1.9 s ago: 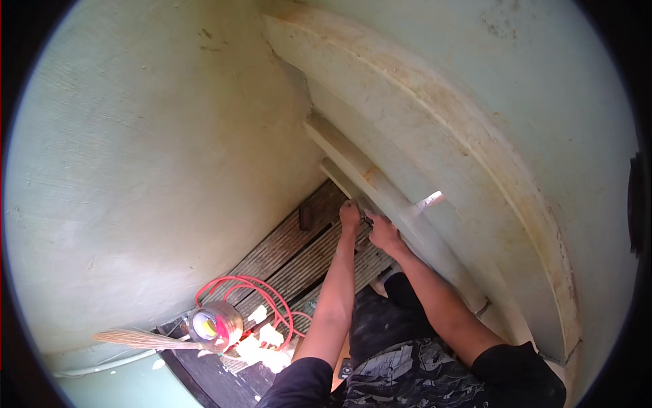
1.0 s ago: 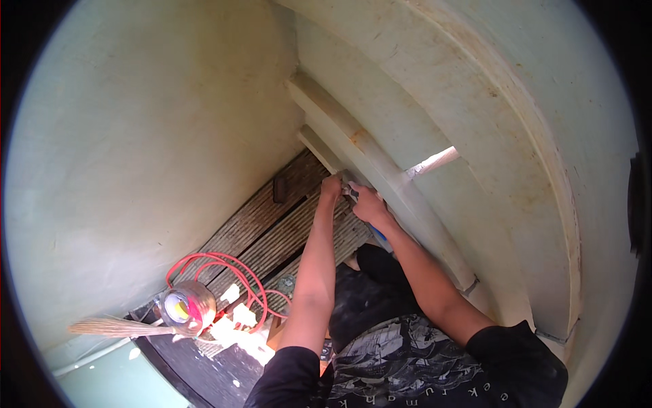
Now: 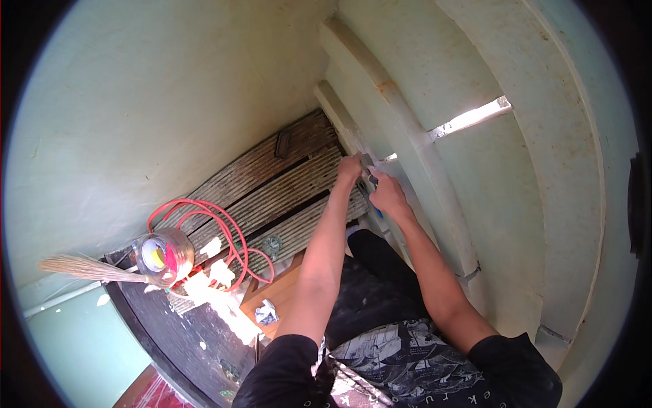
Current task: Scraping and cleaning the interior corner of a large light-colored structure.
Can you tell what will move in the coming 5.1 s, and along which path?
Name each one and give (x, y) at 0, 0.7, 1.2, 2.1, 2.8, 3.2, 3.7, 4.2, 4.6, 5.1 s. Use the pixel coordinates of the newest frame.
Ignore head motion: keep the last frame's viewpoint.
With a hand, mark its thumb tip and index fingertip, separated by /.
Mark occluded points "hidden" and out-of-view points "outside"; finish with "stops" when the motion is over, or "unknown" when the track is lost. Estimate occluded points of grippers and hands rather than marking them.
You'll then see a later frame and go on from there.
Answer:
metal putty knife with black and yellow handle: (371, 172) (365, 173) (365, 153) (359, 145) (353, 149) (368, 180) (368, 174) (366, 175) (368, 168) (371, 176)
left hand: (360, 153)/(360, 165) (349, 157)/(349, 169) (345, 185)/(340, 191) (357, 206)/(355, 210) (359, 198)/(358, 193) (359, 166)/(365, 174) (360, 162)/(361, 169) (360, 158)/(362, 162) (360, 150)/(362, 155) (362, 156)/(359, 166)
right hand: (378, 192)/(373, 167) (373, 190)/(367, 165) (370, 176)/(365, 149) (365, 164)/(360, 138) (352, 161)/(360, 145) (360, 168)/(359, 179) (363, 183)/(372, 193) (364, 193)/(373, 186) (367, 183)/(371, 184) (370, 193)/(378, 192)

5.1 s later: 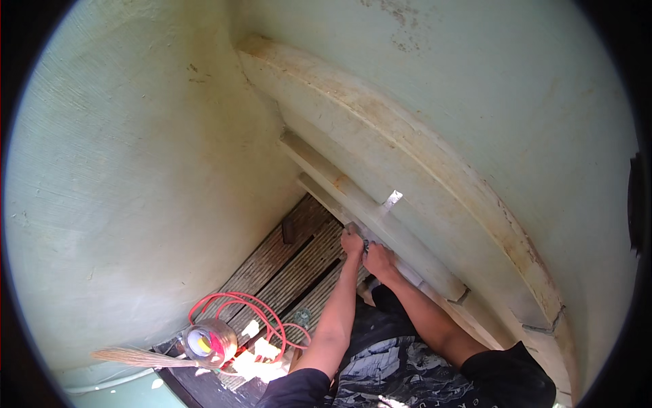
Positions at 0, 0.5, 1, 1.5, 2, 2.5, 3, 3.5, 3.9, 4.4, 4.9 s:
metal putty knife with black and yellow handle: (362, 240) (369, 254) (368, 250) (352, 225) (347, 222) (345, 218) (346, 223) (345, 219) (346, 222) (344, 225) (340, 218)
left hand: (350, 224)/(351, 232) (356, 235)/(358, 242) (353, 236)/(356, 245) (350, 255)/(355, 257) (344, 268)/(349, 267) (349, 271)/(354, 270) (341, 278)/(346, 277) (339, 278)/(343, 277) (338, 278)/(343, 277) (341, 286)/(345, 286) (337, 285)/(335, 288)
right hand: (365, 255)/(371, 250) (372, 268)/(378, 259) (370, 263)/(375, 251) (354, 238)/(362, 235) (348, 232)/(356, 232) (349, 231)/(354, 230) (348, 233)/(354, 233) (346, 231)/(355, 229) (345, 234)/(354, 233) (345, 237)/(355, 237) (340, 230)/(349, 231)

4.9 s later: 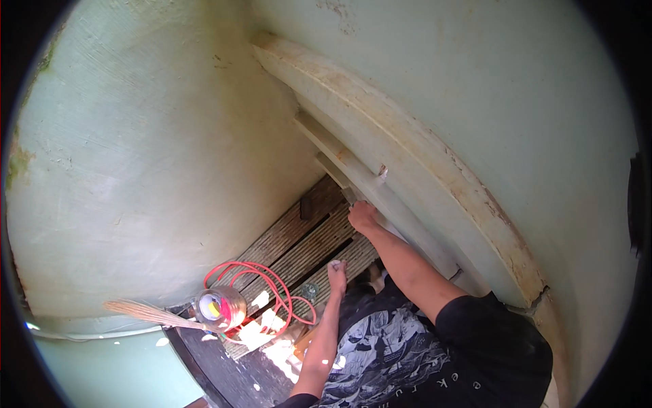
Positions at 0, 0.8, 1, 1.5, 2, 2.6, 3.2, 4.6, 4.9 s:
left hand: (342, 262)/(340, 265) (344, 259)/(345, 256) (343, 258)/(343, 255) (343, 254)/(344, 252) (343, 249)/(345, 248) (341, 250)/(344, 249) (340, 251)/(342, 249) (335, 262)/(338, 260) (335, 263)/(337, 261)

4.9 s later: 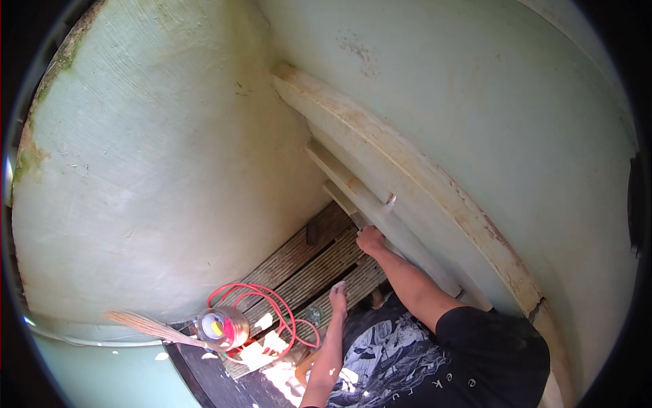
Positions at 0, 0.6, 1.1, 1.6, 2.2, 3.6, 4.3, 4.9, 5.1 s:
metal putty knife with black and yellow handle: (360, 223) (369, 233) (370, 227) (368, 238) (395, 275) (376, 235) (377, 234) (372, 239) (370, 227)
left hand: (342, 284)/(344, 283) (345, 282)/(348, 281) (350, 281)/(352, 279) (346, 284)/(348, 282) (354, 253)/(349, 241) (360, 278)/(349, 264) (362, 238)/(367, 240) (369, 232)/(370, 239) (366, 221)/(366, 229)
right hand: (358, 238)/(369, 239) (367, 244)/(376, 246) (370, 240)/(379, 239) (368, 244)/(378, 247) (393, 282)/(402, 283) (382, 248)/(372, 232) (386, 248)/(376, 233) (381, 254)/(372, 236) (378, 244)/(369, 226)

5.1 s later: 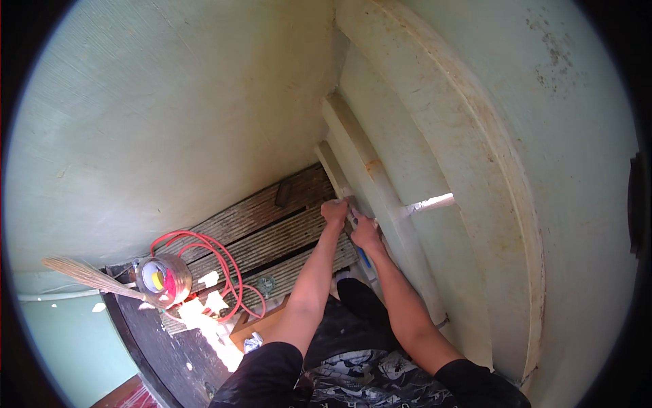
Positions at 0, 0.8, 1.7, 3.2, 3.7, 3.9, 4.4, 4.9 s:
metal putty knife with black and yellow handle: (352, 210) (345, 205) (347, 202) (342, 199) (348, 204) (347, 204) (344, 199) (341, 198)
left hand: (346, 199)/(343, 207) (337, 190)/(333, 198) (341, 189)/(334, 197) (336, 187)/(331, 195) (342, 191)/(336, 199) (341, 192)/(337, 200) (337, 188)/(333, 198) (335, 194)/(334, 201)
right hand: (356, 232)/(352, 208) (347, 224)/(346, 203) (349, 222)/(347, 201) (344, 222)/(342, 200) (349, 224)/(351, 202) (348, 225)/(350, 202) (350, 218)/(346, 197) (346, 219)/(342, 199)

